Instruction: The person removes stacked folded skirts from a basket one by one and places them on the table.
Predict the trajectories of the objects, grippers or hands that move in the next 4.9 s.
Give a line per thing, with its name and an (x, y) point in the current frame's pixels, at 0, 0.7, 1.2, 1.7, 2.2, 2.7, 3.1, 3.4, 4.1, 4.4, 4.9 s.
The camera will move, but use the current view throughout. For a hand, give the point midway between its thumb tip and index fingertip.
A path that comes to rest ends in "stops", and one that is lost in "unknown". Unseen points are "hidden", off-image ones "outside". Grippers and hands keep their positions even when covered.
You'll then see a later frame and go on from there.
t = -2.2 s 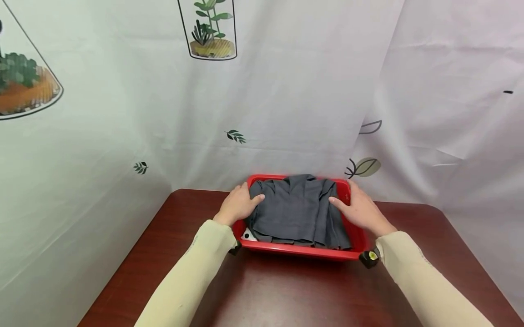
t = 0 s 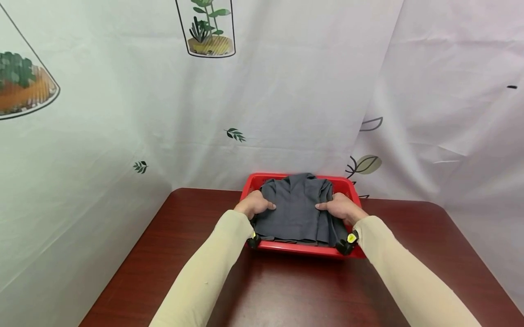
gray pleated skirt: (297, 210) (298, 209) (296, 207) (292, 204) (280, 201) (268, 198) (255, 198) (245, 198) (227, 200) (218, 201) (204, 204)
left hand: (266, 203) (263, 200) (262, 194) (258, 187) (246, 182) (234, 180) (222, 180) (210, 179) (192, 180) (185, 181) (171, 184)
right hand: (319, 205) (314, 202) (315, 196) (311, 191) (299, 188) (288, 184) (275, 183) (264, 183) (245, 185) (239, 187) (223, 191)

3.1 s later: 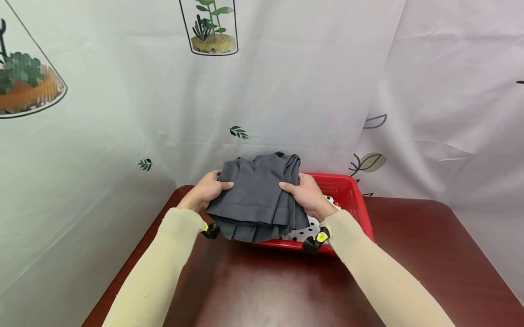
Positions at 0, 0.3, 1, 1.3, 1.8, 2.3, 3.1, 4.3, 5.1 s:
gray pleated skirt: (258, 195) (247, 196) (230, 197) (222, 198) (207, 201) (195, 206) (197, 212) (199, 219) (200, 221)
left hand: (225, 177) (213, 177) (196, 177) (189, 179) (175, 181) (164, 185) (168, 193) (170, 203) (168, 208)
right hand: (277, 180) (267, 181) (248, 183) (241, 185) (226, 188) (219, 194) (216, 203) (213, 208) (215, 209)

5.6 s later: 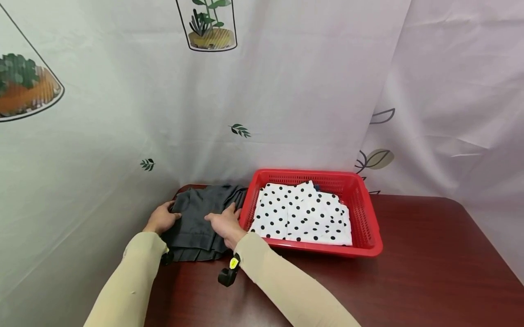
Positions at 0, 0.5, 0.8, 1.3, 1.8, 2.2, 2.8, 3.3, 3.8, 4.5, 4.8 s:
left hand: (169, 210) (167, 209) (167, 208) (166, 203) (176, 192) (190, 187) (208, 182) (222, 181) (236, 183) (253, 187) (259, 191)
right hand: (216, 210) (211, 209) (208, 208) (209, 205) (217, 204) (233, 199) (262, 192) (282, 191) (301, 190) (323, 195) (330, 197)

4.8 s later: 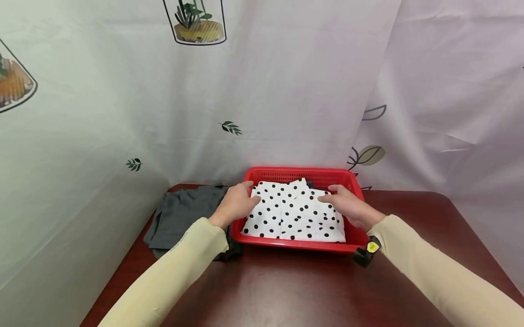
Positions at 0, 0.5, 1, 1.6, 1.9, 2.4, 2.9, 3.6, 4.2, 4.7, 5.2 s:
white polka-dot skirt: (294, 211) (294, 211) (294, 211) (294, 211) (296, 211) (296, 211) (297, 211) (296, 210) (297, 206) (300, 203) (307, 200)
left hand: (252, 190) (257, 196) (260, 203) (265, 209) (263, 205) (262, 206) (262, 206) (258, 205) (257, 198) (257, 192) (262, 188)
right hand: (323, 194) (328, 198) (325, 205) (327, 208) (330, 210) (326, 216) (325, 217) (325, 212) (327, 206) (332, 202) (339, 197)

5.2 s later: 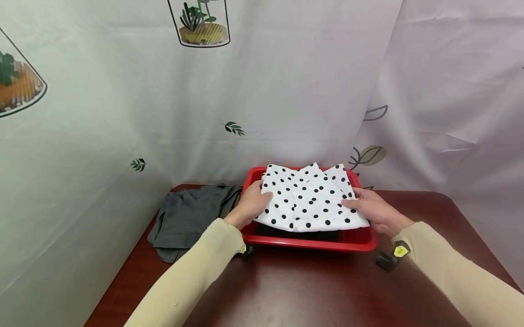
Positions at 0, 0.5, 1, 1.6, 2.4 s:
white polka-dot skirt: (309, 199) (319, 197) (331, 197) (346, 197) (371, 200)
left hand: (265, 188) (273, 185) (283, 184) (296, 183) (318, 186)
right hand: (341, 196) (353, 194) (368, 194) (385, 194) (413, 199)

